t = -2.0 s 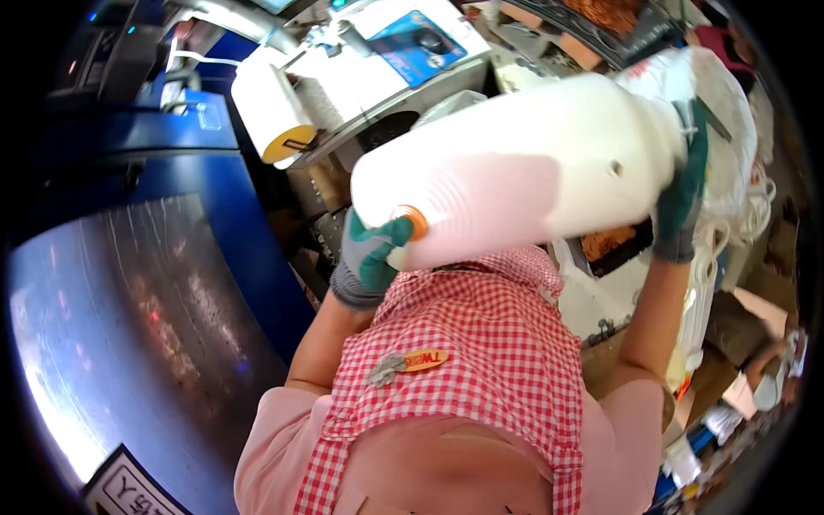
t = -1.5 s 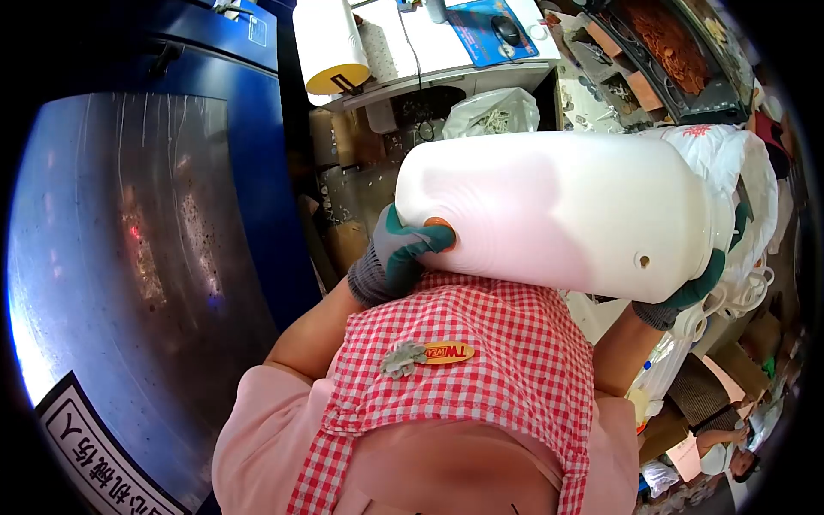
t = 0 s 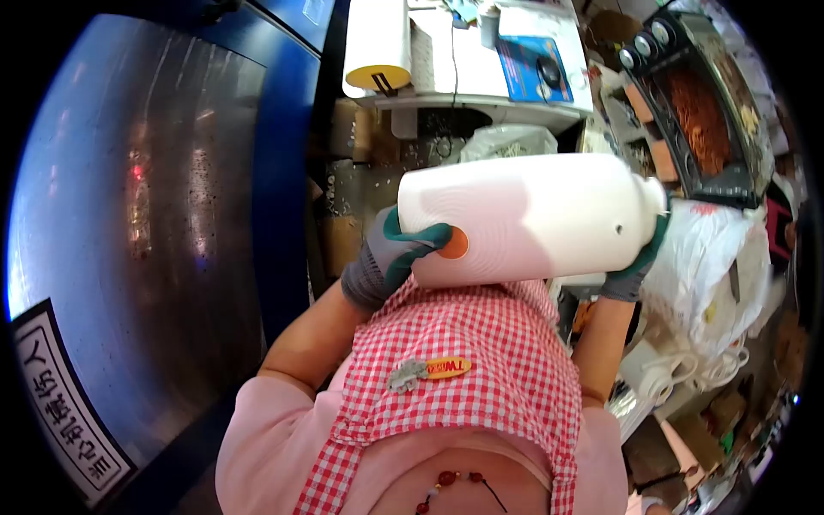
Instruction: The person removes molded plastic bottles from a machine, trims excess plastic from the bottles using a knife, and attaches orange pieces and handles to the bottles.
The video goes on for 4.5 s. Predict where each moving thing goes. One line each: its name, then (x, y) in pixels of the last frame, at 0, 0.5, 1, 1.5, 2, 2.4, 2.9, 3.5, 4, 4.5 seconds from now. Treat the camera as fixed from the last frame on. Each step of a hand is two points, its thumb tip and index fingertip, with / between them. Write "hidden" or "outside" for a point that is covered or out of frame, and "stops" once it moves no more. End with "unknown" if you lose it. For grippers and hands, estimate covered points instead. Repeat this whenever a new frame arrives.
white plastic bottle: (528, 219) (444, 165) (506, 110) (370, 18) (373, 26) (373, 30) (374, 34) stops
white plastic bottle: (377, 44) (377, 44) (385, 29) (359, 195) (369, 190) (377, 193) (375, 191) (380, 195) (387, 188) (479, 179)
orange plastic disc: (451, 241) hidden hidden hidden (405, 222) (413, 220) (410, 213) (414, 221) hidden hidden
left hand: (449, 224)/(450, 204) (454, 234)/(461, 214) (348, 66)/(349, 61) (336, 250)/(336, 241) (345, 244)/(344, 238) (348, 242)/(351, 248) (351, 240)/(350, 241) (352, 248)/(352, 248) (353, 229)/(353, 216) (382, 195)/(397, 172)
right hand: (662, 213)/(653, 185) (468, 213)/(504, 171) (518, 178)/(527, 170) (395, 44)/(405, 15) (398, 51)/(383, 26) (399, 48)/(379, 24) (397, 57)/(381, 33) (400, 60)/(382, 32) (386, 85)/(419, 48) (509, 141)/(514, 125)

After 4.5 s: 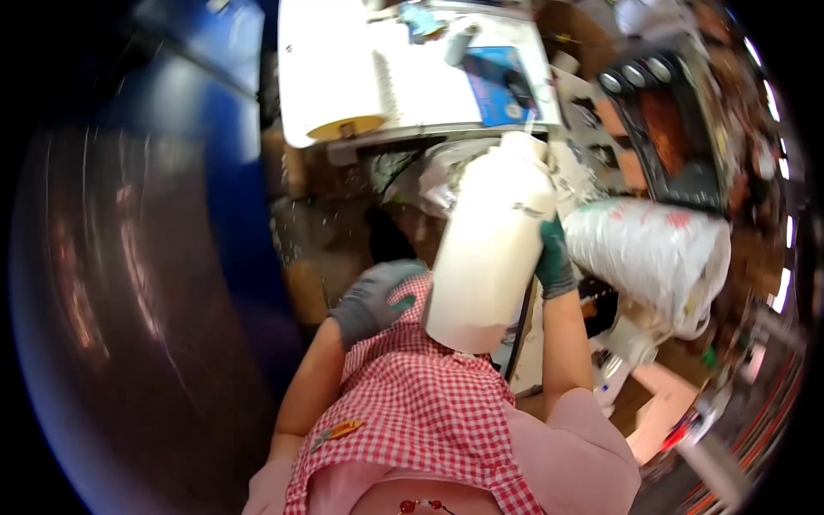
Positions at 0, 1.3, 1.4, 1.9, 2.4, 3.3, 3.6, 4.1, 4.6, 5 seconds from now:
white plastic bottle: (492, 245) (667, 193) (653, 191) (644, 193) (641, 186) (660, 207) (702, 266) (662, 339) (671, 331) (684, 280)
yellow-handled knife: hidden (687, 303) (687, 303) (687, 303) (687, 303) (687, 303) (690, 310) (657, 325) (596, 349) (715, 309)
flat metal bar: (702, 268) (702, 268) (702, 268) (728, 307) (694, 220) (708, 270) stops
left hand: (412, 299)/(422, 268) (623, 211)/(631, 169) (623, 202)/(635, 168) (632, 203)/(643, 173) (638, 203)/(643, 174) (646, 217)/(662, 192) (662, 273)/(686, 254) (614, 350)/(618, 314) (612, 363)/(624, 330) (653, 280)/(675, 237)
right hand: (543, 222)/(533, 191) (702, 254)/(715, 246) (721, 276)/(727, 266) (744, 317)/(747, 310) (740, 246)/(728, 248) (707, 290)/(710, 296) (689, 313)/(691, 312) (635, 333)/(640, 317) (616, 362)/(603, 366) (714, 311)/(715, 311)

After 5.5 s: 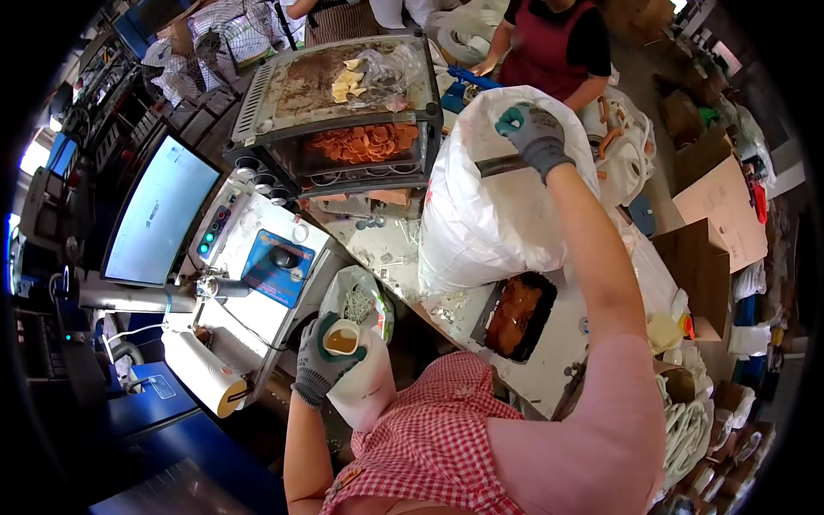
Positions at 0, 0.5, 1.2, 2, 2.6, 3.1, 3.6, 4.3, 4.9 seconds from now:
white plastic bottle: (357, 373) (366, 373) (333, 411) (297, 457) (286, 466) (301, 476) (403, 486) (603, 479) (597, 470)
blue and steel sliding machine door: (180, 483) (180, 483) (180, 483) (180, 483) (180, 483) outside hidden hidden hidden
white plastic ring: hidden (560, 98) (308, 384) hidden hidden hidden hidden hidden hidden
left hand: (362, 351)/(336, 318) (373, 344)/(324, 302) (325, 388)/(307, 377) (260, 432)/(255, 421) (252, 435)/(247, 433) (105, 453)/(111, 450) (228, 406)/(218, 400) (645, 437)/(642, 420) (651, 457)/(657, 443)
right hand: (497, 115)/(510, 109) (546, 122)/(550, 107) (317, 389)/(303, 362) (275, 453)/(269, 437) (277, 458)/(262, 442) (327, 494)/(316, 492) (389, 498)/(398, 480) (595, 488)/(619, 477) (611, 487)/(633, 478)

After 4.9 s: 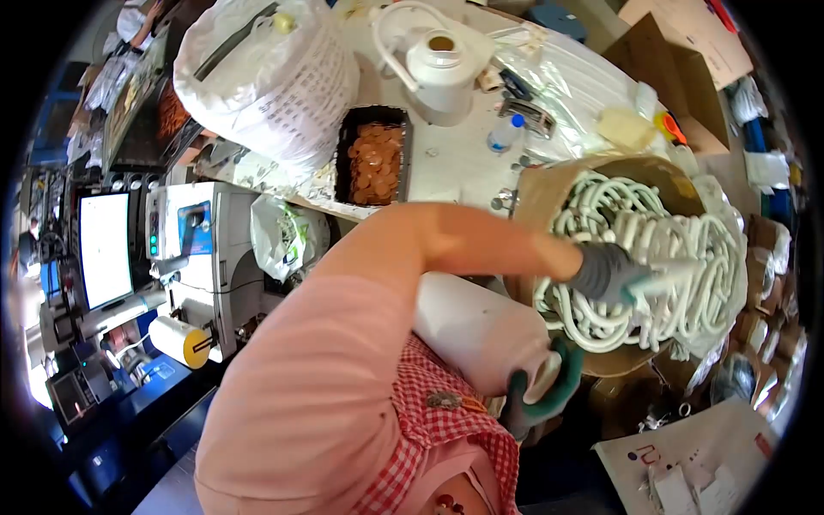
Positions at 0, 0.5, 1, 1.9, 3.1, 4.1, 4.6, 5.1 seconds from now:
white plastic bottle: (483, 335) (427, 311) (237, 356) (225, 384) (409, 214) (432, 141) stops
curved white plastic handle: (663, 277) (468, 127) (204, 198) (171, 288) (461, 96) (479, 95) stops
blue and steel sliding machine door: hidden hidden (168, 470) (168, 470) (168, 470) outside outside outside
left hand: (627, 306)/(635, 279) (444, 160)/(452, 177) (206, 266)/(227, 277) (171, 380)/(176, 362) (269, 301)/(252, 268) (129, 459)/(137, 459) outside outside
right hand: (521, 368)/(579, 350) (499, 369)/(558, 312) (285, 372)/(286, 337) (204, 325)/(206, 301) (486, 202)/(482, 194) (206, 333)/(206, 330) (213, 490)/(220, 487) outside

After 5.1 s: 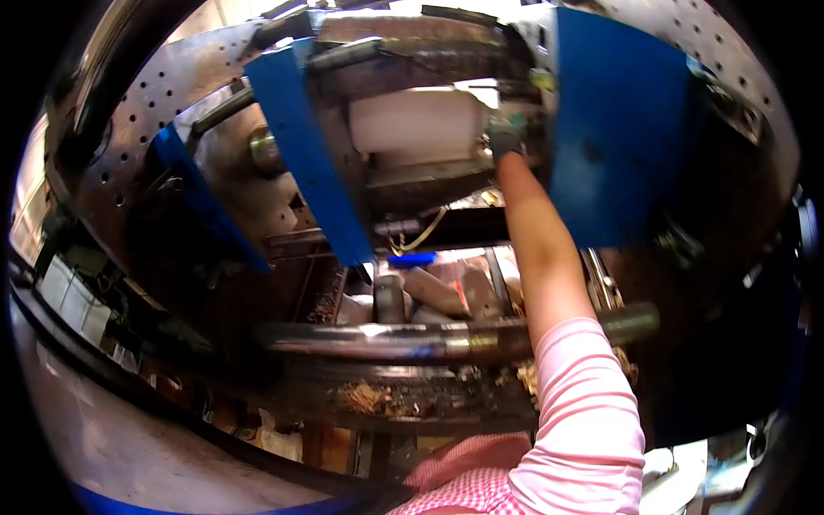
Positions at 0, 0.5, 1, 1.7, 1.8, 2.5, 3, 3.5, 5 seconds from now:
white plastic bottle: (418, 125) (433, 137) outside hidden hidden hidden hidden hidden hidden
blue and steel sliding machine door: (129, 444) (143, 450) (330, 484) (702, 317) (707, 303) (638, 345) stops
left hand: (374, 449)/(377, 460) (391, 451)/(392, 460) outside unknown
right hand: (494, 121)/(495, 119) (500, 147)/(503, 146) outside unknown

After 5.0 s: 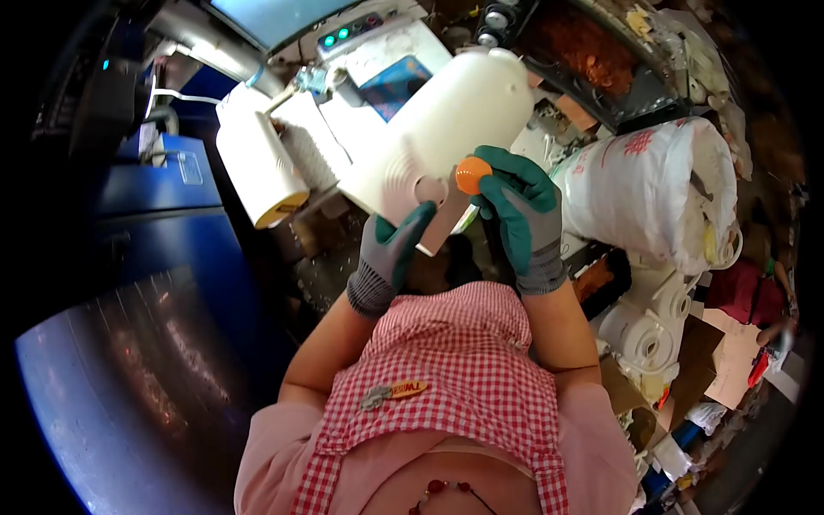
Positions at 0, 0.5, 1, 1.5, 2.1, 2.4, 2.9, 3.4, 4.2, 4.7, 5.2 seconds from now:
white plastic bottle: (438, 144) (370, 193) (391, 216) (422, 253) (389, 260) (395, 252) (379, 238) (387, 238) (527, 219) (537, 260) (507, 273)
yellow-handled knife: (709, 239) (709, 239) (709, 239) (709, 239) (709, 239) (709, 239) (709, 239) (709, 239) (706, 227) (572, 331) (517, 347)
orange plastic disc: (472, 175) (393, 261) (416, 287) (424, 295) (400, 297) (400, 289) (364, 283) (367, 308) (470, 285) (487, 311) (448, 325)
left hand: (424, 216)/(425, 199) (393, 300)/(368, 260) (409, 312)/(393, 285) (409, 308)/(416, 291) (389, 314)/(395, 293) (391, 308)/(397, 296) (355, 302)/(356, 288) (354, 330)/(336, 295) (473, 286)/(461, 262) (472, 317)/(471, 307) (438, 332)/(433, 313)
right hand: (489, 179)/(485, 150) (409, 269)/(409, 243) (431, 294)/(428, 276) (433, 320)/(425, 294) (407, 318)/(404, 297) (397, 314)/(405, 297) (379, 312)/(367, 279) (378, 332)/(379, 328) (709, 232)/(715, 233) (581, 344)/(586, 311) (522, 364)/(519, 334)

